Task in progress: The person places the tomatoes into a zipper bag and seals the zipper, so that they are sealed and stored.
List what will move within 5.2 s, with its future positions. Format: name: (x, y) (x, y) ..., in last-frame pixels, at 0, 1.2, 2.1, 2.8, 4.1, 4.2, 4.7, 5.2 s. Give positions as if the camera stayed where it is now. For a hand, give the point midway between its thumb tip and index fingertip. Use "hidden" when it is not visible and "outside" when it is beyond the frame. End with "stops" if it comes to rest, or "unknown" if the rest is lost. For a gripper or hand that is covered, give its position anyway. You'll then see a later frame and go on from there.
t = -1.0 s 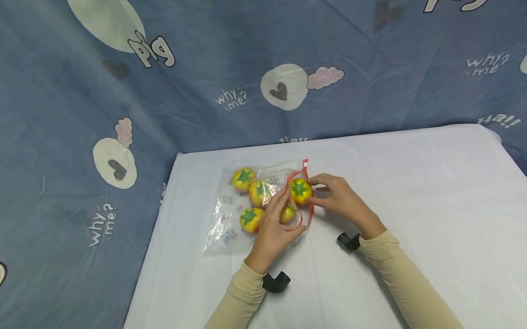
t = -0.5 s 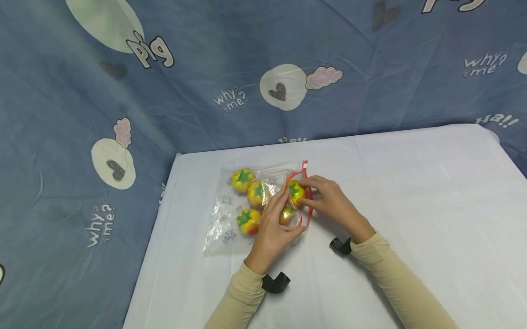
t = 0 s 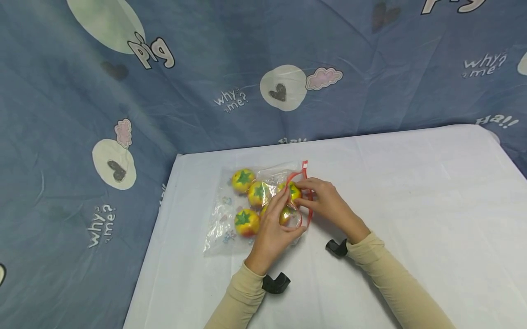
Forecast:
clear zipper bag with red seal: (258, 208) (258, 208) (258, 207) (263, 208) (268, 209) (268, 208) (272, 210) (295, 211)
left hand: (289, 207) (292, 207) (281, 201) (274, 166) (278, 157) (279, 157) (279, 160) (269, 156)
right hand: (287, 193) (286, 193) (301, 225) (290, 249) (299, 239) (299, 239) (307, 236) (341, 206)

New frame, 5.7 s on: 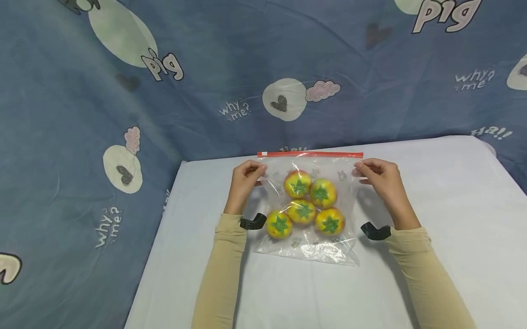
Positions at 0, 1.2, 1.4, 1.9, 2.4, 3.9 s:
clear zipper bag with red seal: (309, 207) (299, 197) stops
yellow-red tomato: (297, 185) (285, 190) (285, 191) (284, 192) (285, 192) (285, 196)
left hand: (258, 166) (247, 160) (246, 160) stops
right hand: (347, 165) (338, 155) (338, 155) (337, 156) (338, 156) (277, 153)

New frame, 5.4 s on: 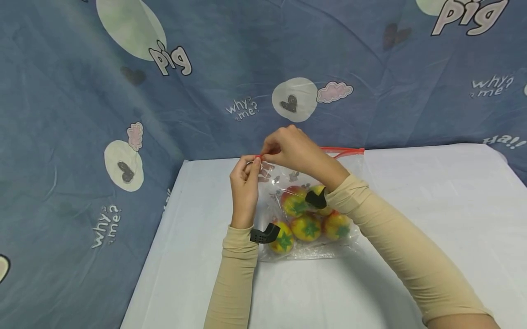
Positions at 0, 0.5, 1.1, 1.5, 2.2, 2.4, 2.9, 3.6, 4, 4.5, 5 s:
yellow-red tomato: (294, 201) (294, 203) (294, 205) (293, 205) (291, 206) (290, 207) (285, 212) stops
right hand: (255, 158) (260, 159) (261, 161) (265, 160) (271, 161) (272, 161) (275, 160) (278, 161) (284, 160) (290, 161) (297, 159)

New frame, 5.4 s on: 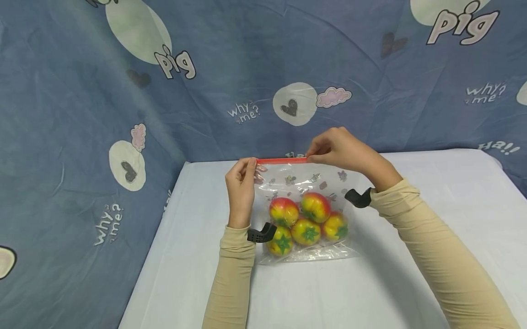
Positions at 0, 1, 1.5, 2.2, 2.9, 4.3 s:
clear zipper bag with red seal: (306, 209) (305, 209) (306, 209) (305, 209) (304, 209) (310, 223)
left hand: (250, 161) (248, 162) (249, 161) (247, 161) (246, 161) (255, 172)
right hand: (300, 161) (313, 159) (318, 160) (327, 159) (338, 159) (338, 172)

